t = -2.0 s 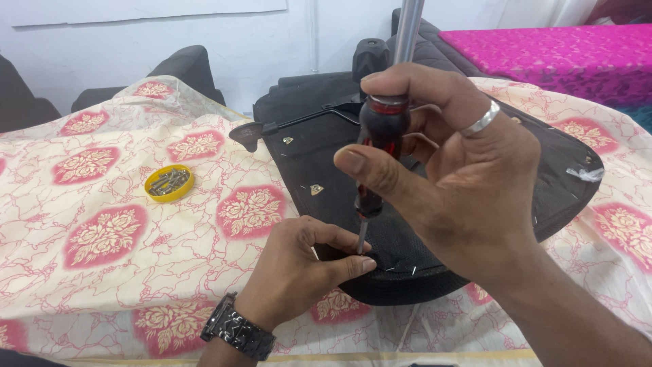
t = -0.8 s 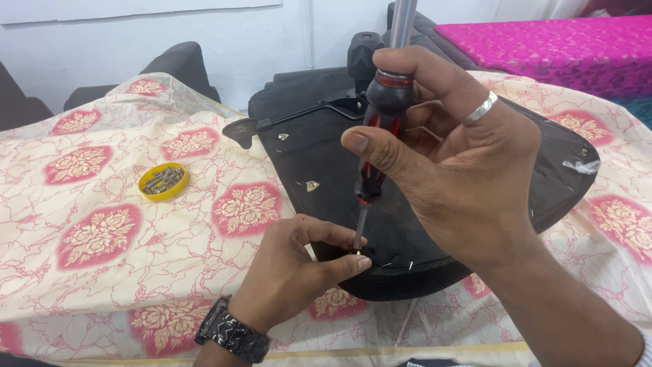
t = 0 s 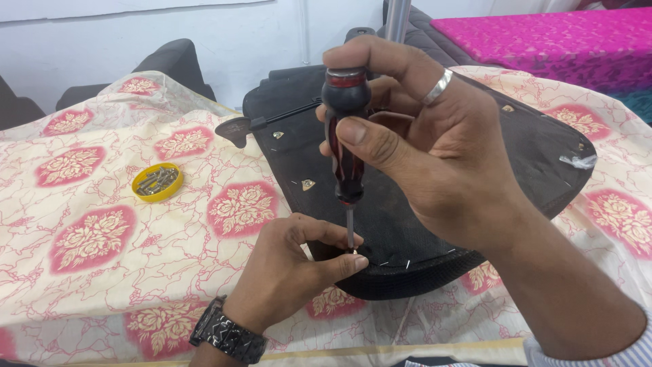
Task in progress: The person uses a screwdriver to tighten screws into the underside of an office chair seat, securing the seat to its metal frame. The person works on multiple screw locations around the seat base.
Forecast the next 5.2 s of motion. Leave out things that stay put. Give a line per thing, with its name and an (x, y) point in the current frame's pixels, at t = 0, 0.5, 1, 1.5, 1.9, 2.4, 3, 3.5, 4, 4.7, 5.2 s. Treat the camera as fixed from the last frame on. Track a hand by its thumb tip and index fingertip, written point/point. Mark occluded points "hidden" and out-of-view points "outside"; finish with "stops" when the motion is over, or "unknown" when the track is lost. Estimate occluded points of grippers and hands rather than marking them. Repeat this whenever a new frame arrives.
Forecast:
red and black screwdriver: (348, 161) (352, 158) (360, 153) (356, 151) (359, 154) (355, 157) (346, 154) (352, 151) (357, 154) (361, 157) (350, 158)
left hand: (361, 261)/(354, 248) (361, 263)/(354, 247) (361, 264)/(355, 244) (361, 262)/(355, 248) (358, 264)/(351, 247) (357, 263)/(350, 247) (344, 263)/(348, 246) (333, 264)/(348, 245) (334, 267)/(346, 243) (352, 267)/(350, 233) (350, 269)/(349, 235)
right hand: (347, 137)/(341, 67) (334, 125)/(340, 55) (337, 106)/(348, 46) (335, 103)/(338, 46) (350, 101)/(349, 46) (347, 114)/(349, 58) (342, 124)/(339, 51) (348, 116)/(351, 48) (352, 121)/(362, 48) (365, 122)/(367, 55) (341, 121)/(346, 51)

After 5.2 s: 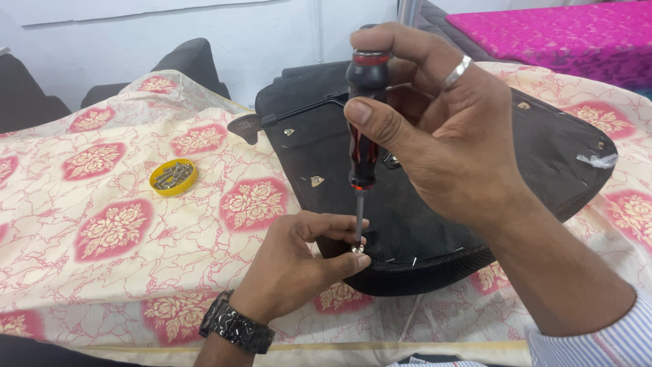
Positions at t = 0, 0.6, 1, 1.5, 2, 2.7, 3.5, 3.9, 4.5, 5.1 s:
red and black screwdriver: (364, 150) (352, 157) (355, 154) (353, 149) (350, 152) (366, 150) (362, 144) (361, 143) (370, 145) (358, 144)
left hand: (362, 263)/(361, 230) (364, 262)/(363, 233) (365, 256)/(360, 229) (370, 246)/(351, 223) stops
right hand: (355, 112)/(362, 43) (345, 110)/(341, 52) (330, 118)/(345, 49) (336, 113)/(346, 42) (346, 102)/(344, 46) (353, 104)/(366, 40) (372, 97)/(371, 43) (367, 103)/(372, 39) (360, 97)/(379, 34) (344, 108)/(364, 35)

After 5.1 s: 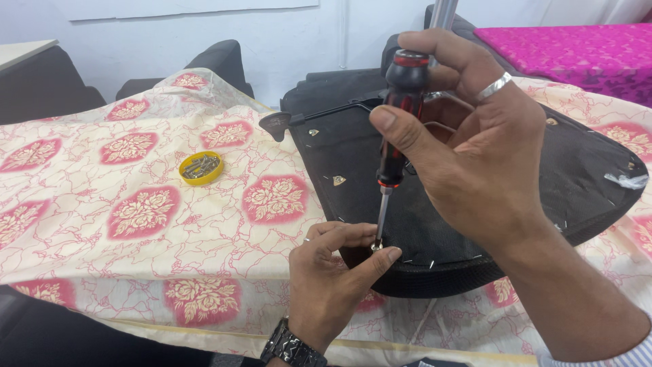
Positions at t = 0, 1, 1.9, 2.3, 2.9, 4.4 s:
red and black screwdriver: (395, 149) (399, 148) (409, 148) (412, 151) (417, 148) (407, 148)
right hand: (385, 113)/(410, 44) (405, 96)/(410, 47) (417, 108)/(429, 40) (394, 114)/(432, 52) (432, 105)/(449, 43) (424, 111)/(435, 46)

